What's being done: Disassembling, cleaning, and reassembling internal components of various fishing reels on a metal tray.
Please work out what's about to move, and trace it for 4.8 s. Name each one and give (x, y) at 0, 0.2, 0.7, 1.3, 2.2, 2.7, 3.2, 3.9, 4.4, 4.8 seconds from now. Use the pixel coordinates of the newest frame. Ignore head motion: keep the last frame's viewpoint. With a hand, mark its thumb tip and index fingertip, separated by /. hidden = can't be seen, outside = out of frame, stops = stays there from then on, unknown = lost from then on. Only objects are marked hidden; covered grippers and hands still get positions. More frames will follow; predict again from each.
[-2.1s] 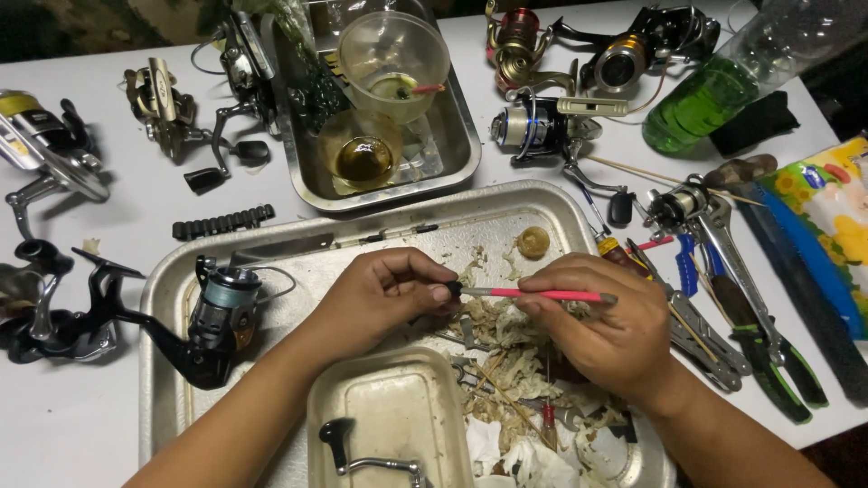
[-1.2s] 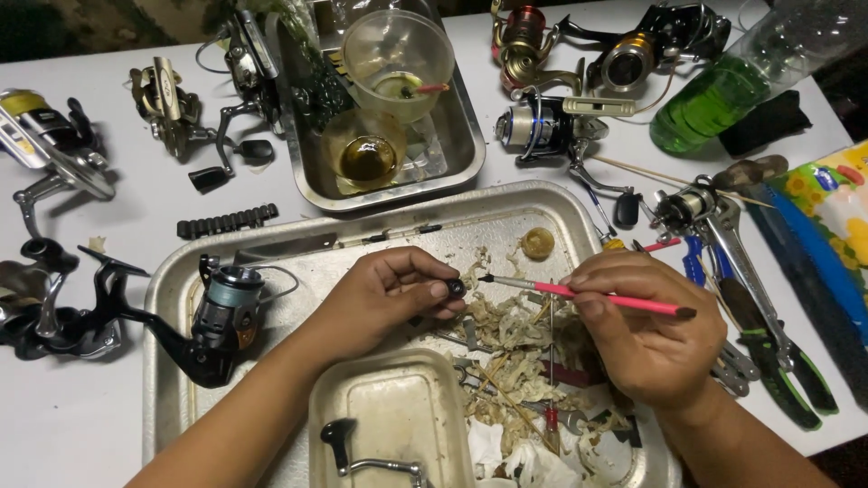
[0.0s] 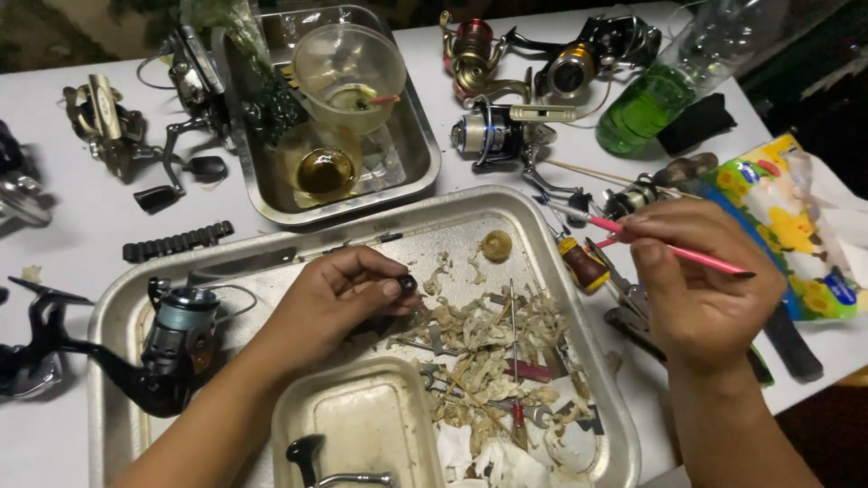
pink-handled small brush: (648, 243) (586, 286) (539, 294) (533, 307) stops
small black cylindrical reel part: (406, 283) (392, 264) (377, 258) (361, 250) (278, 294) (291, 301) (296, 303) (296, 314) (297, 325) (297, 325)
crumpled white tissue: (513, 464) (513, 464) (513, 464) (513, 464) (513, 464) (513, 464) (515, 471) (518, 463) (536, 372) (479, 384)
left hand: (396, 293)/(402, 280) (379, 275)/(390, 254) (364, 268)/(372, 250) (351, 266)/(364, 236) (278, 311)/(287, 282) (296, 319)/(291, 300) (303, 328)/(300, 301) (265, 314)/(279, 322) outside/(440, 285) outside/(446, 249)
right hand: (646, 233)/(635, 232) (574, 303)/(574, 290) (542, 314)/(527, 294) (583, 362)/(558, 310) (622, 392)/(612, 338) outside/(510, 430) (514, 479)/(519, 463) (522, 460)/(528, 453) (580, 379)/(579, 362) (491, 461)/(490, 440)

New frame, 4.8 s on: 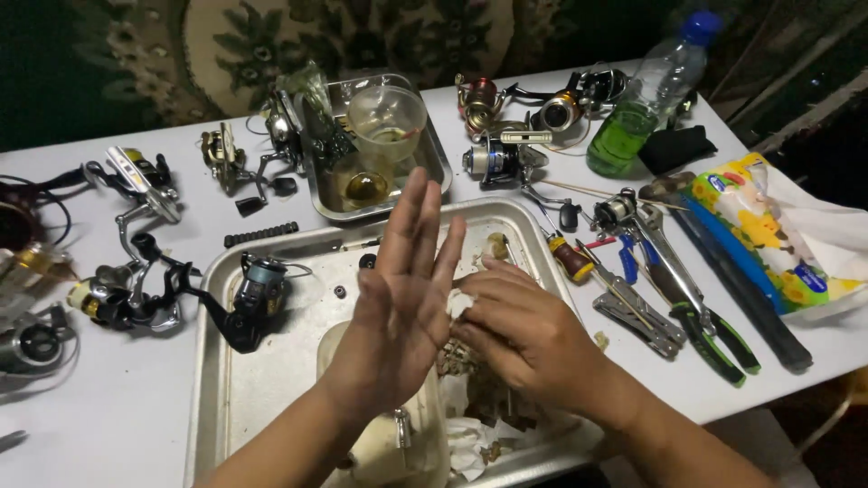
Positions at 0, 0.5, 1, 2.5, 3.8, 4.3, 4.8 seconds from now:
crumpled white tissue: (458, 305) (454, 351) (512, 296) (466, 284) (378, 260) (413, 329) (418, 326)
left hand: (365, 272)/(415, 175) (357, 344)/(434, 237) (424, 285)/(434, 246) (441, 374)/(484, 345) (440, 442)/(429, 350) (434, 427)/(477, 417) (414, 379)/(476, 398)
right hand: (455, 333)/(458, 325) (440, 368)/(476, 354) (510, 312)/(522, 315) (486, 299)/(477, 287) (399, 312)/(383, 279) (450, 314)/(422, 314) (434, 331)/(423, 334)

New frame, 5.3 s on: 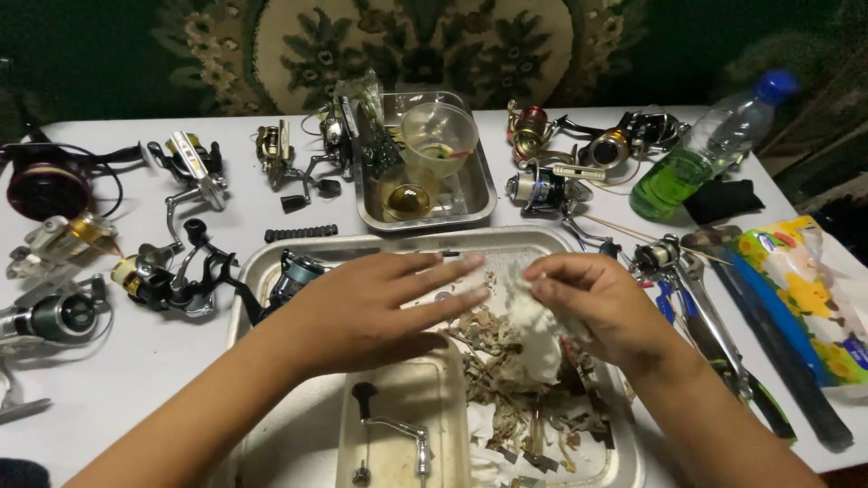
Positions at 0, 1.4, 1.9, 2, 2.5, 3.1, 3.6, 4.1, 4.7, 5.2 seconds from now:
crumpled white tissue: (533, 323) (537, 329) (534, 292) (543, 309) (543, 298) (538, 294) (550, 323) (565, 339) (563, 317) (589, 340)
left hand: (445, 343)/(480, 300) (527, 341)/(522, 342) (515, 299)/(529, 317) (529, 322)/(559, 316) (534, 322)/(553, 315) (521, 315)/(546, 292) (527, 371)/(544, 361) (544, 369)/(559, 352) (569, 394)/(593, 379) (572, 422)/(601, 398)
right hand: (538, 289)/(525, 283) (632, 330)/(600, 215) (673, 308)/(561, 304) (638, 307)/(535, 392) (654, 243)/(600, 333) (671, 282)/(607, 331) (506, 368)/(488, 341) (550, 370)/(521, 342) (509, 318)/(475, 282) (510, 349)/(472, 313)

